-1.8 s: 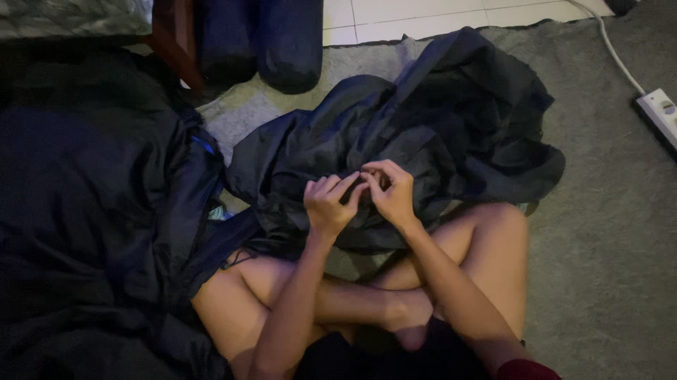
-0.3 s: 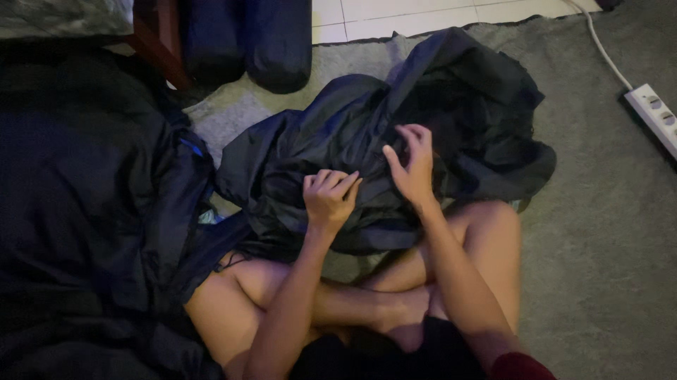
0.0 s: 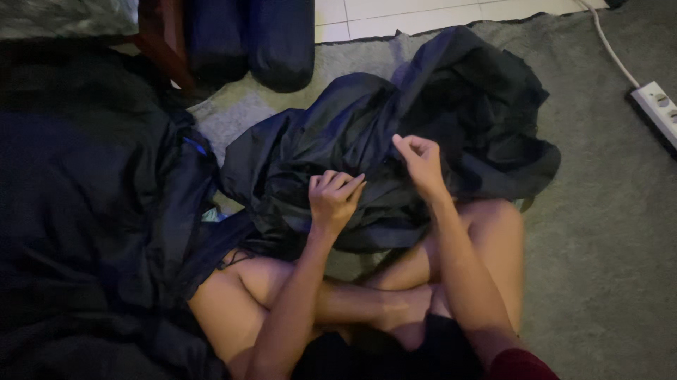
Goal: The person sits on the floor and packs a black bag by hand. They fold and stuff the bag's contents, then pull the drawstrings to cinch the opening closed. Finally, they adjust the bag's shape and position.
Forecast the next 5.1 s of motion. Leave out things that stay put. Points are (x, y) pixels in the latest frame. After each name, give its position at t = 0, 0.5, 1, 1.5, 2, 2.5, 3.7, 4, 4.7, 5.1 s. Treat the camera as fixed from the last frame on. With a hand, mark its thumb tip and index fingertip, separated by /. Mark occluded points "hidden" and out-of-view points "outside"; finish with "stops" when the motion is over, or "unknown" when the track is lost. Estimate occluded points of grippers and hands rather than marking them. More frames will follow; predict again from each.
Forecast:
left hand: (363, 180)/(362, 178) (362, 179)/(360, 176) (363, 181)/(359, 179) (364, 182)/(360, 179) (358, 179)/(358, 178) (376, 181)/(370, 161) (368, 187)/(356, 152) (364, 186)/(370, 171) (357, 189)/(365, 176) (351, 179)/(350, 197)
right hand: (394, 137)/(396, 155) (377, 160)/(391, 154) (378, 166)/(369, 151) (376, 169)/(382, 168) (393, 154)/(393, 151) (381, 161)/(381, 157) (383, 155)/(381, 156) (376, 162)/(377, 162) (377, 158)/(381, 159) (367, 175)/(370, 150)

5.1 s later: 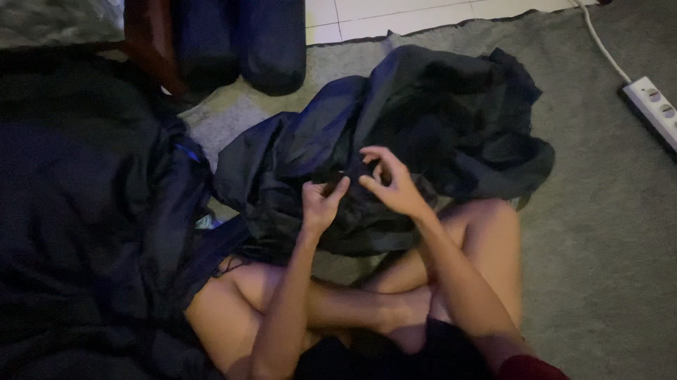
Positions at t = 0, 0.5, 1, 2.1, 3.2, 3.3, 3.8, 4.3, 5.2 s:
black nylon fabric bag: (354, 155) (357, 155) (357, 158) (345, 160) (329, 167) (330, 169) (345, 170) (341, 173) (336, 176)
left hand: (345, 181)/(344, 199) (360, 196)/(356, 175) (350, 209)/(324, 170) (259, 187)/(258, 185) (207, 188)/(190, 159) (227, 173)/(227, 139) (288, 165)/(278, 154) (263, 178)/(249, 187) (221, 172)/(204, 154)
right hand: (361, 177)/(363, 151) (362, 169)/(370, 167) (408, 131)/(428, 101) (386, 156)/(354, 105) (377, 170)/(386, 146) (396, 166)/(388, 168) (447, 133)/(443, 123) (401, 140)/(416, 127) (481, 120)/(441, 111)

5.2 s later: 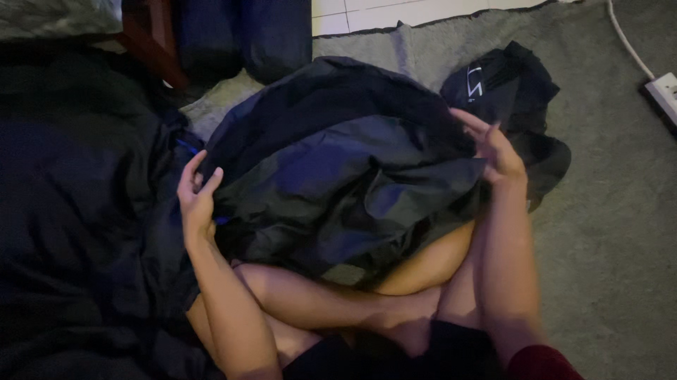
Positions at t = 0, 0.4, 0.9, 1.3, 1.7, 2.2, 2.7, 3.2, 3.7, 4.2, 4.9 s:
left hand: (223, 168)/(206, 149) (265, 166)/(269, 146) (231, 154)/(226, 142) (334, 179)/(339, 159) (325, 160)/(324, 139) (338, 192)/(326, 166) (320, 157)/(322, 158) (324, 180)/(311, 172) (333, 197)/(332, 178) (312, 174)/(310, 167) (281, 164)/(289, 160)
right hand: (495, 118)/(452, 107) (412, 141)/(422, 134) (454, 123)/(469, 103) (363, 80)/(360, 79) (343, 113)/(340, 106) (352, 116)/(357, 105) (334, 106)/(329, 101) (340, 190)/(358, 194) (335, 133)/(336, 121) (325, 176)/(330, 182) (323, 203)/(332, 177)

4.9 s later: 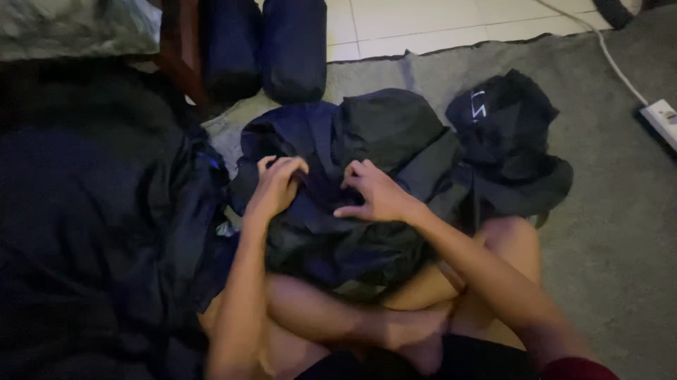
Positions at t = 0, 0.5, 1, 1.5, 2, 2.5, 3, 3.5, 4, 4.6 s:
left hand: (297, 179)/(305, 175) (306, 172)/(299, 166) (283, 192)/(274, 193) (282, 222)/(281, 221) (260, 205)/(247, 209) (274, 176)/(276, 165) (256, 161)/(248, 153) (240, 156)/(236, 174) (358, 187)/(348, 134) (329, 195)/(312, 180)
right hand: (337, 216)/(346, 192) (358, 193)/(360, 200) (368, 172)/(370, 181) (391, 211)/(391, 203) (304, 225)/(296, 184) (335, 184)/(355, 194) (374, 193)/(396, 201) (413, 189)/(429, 191) (379, 188)/(375, 162) (400, 231)/(398, 193)

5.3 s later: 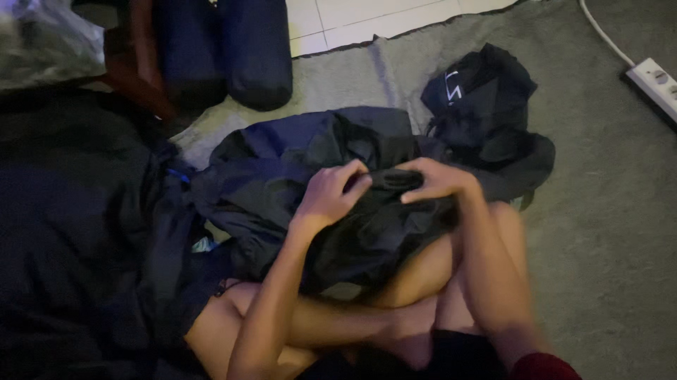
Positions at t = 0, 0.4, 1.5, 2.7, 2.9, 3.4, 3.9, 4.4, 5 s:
black nylon fabric bag: (333, 197) (334, 196) (338, 199) (336, 195) (339, 196) (330, 178) (324, 186) (324, 191) (324, 196)
left hand: (373, 180)/(369, 180) (387, 191)/(381, 166) (326, 188)/(319, 178) (215, 190)/(205, 173) (235, 206)/(224, 196) (151, 183)/(167, 150) (115, 221)/(128, 206) (179, 209)/(170, 196) (157, 204)/(138, 211)
right hand: (398, 204)/(385, 184) (385, 183)/(383, 153) (395, 176)/(398, 183) (430, 141)/(434, 118) (417, 154)/(424, 145) (473, 110)/(447, 92) (510, 118)/(509, 120) (429, 139)/(426, 109) (296, 158)/(292, 148)

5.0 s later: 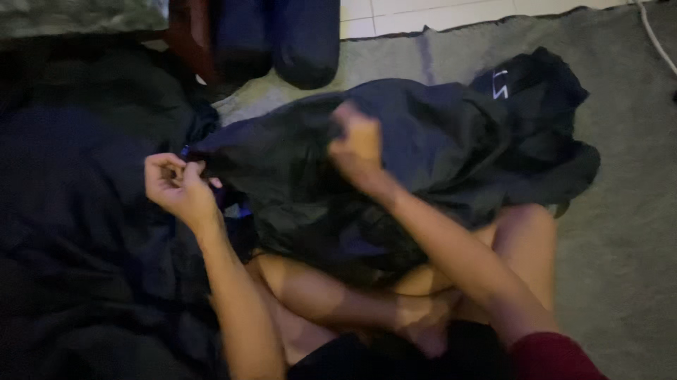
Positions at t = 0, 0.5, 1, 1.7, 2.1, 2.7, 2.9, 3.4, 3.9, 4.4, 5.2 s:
black nylon fabric bag: (360, 177) (366, 177) (365, 175) (357, 175) (350, 175) (365, 169) (372, 170) (366, 165) (363, 165) (366, 167) (366, 171)
left hand: (199, 162)/(182, 166) (212, 156)/(210, 158) (234, 170)/(237, 157) (204, 167)/(192, 145) (199, 171)/(193, 155) (293, 182)/(303, 159) (326, 182)/(321, 136) (330, 175)/(344, 157) (331, 172)/(356, 141) (343, 171)/(365, 149) (342, 201)/(348, 188)
right hand: (336, 137)/(333, 126) (290, 192)/(293, 164) (312, 141)/(301, 131) (307, 193)/(323, 170) (405, 180)/(398, 177) (441, 150)/(445, 138) (445, 146)/(446, 135) (397, 147)/(401, 149) (386, 132)/(383, 130) (396, 164)/(402, 173) (414, 172)/(419, 165)

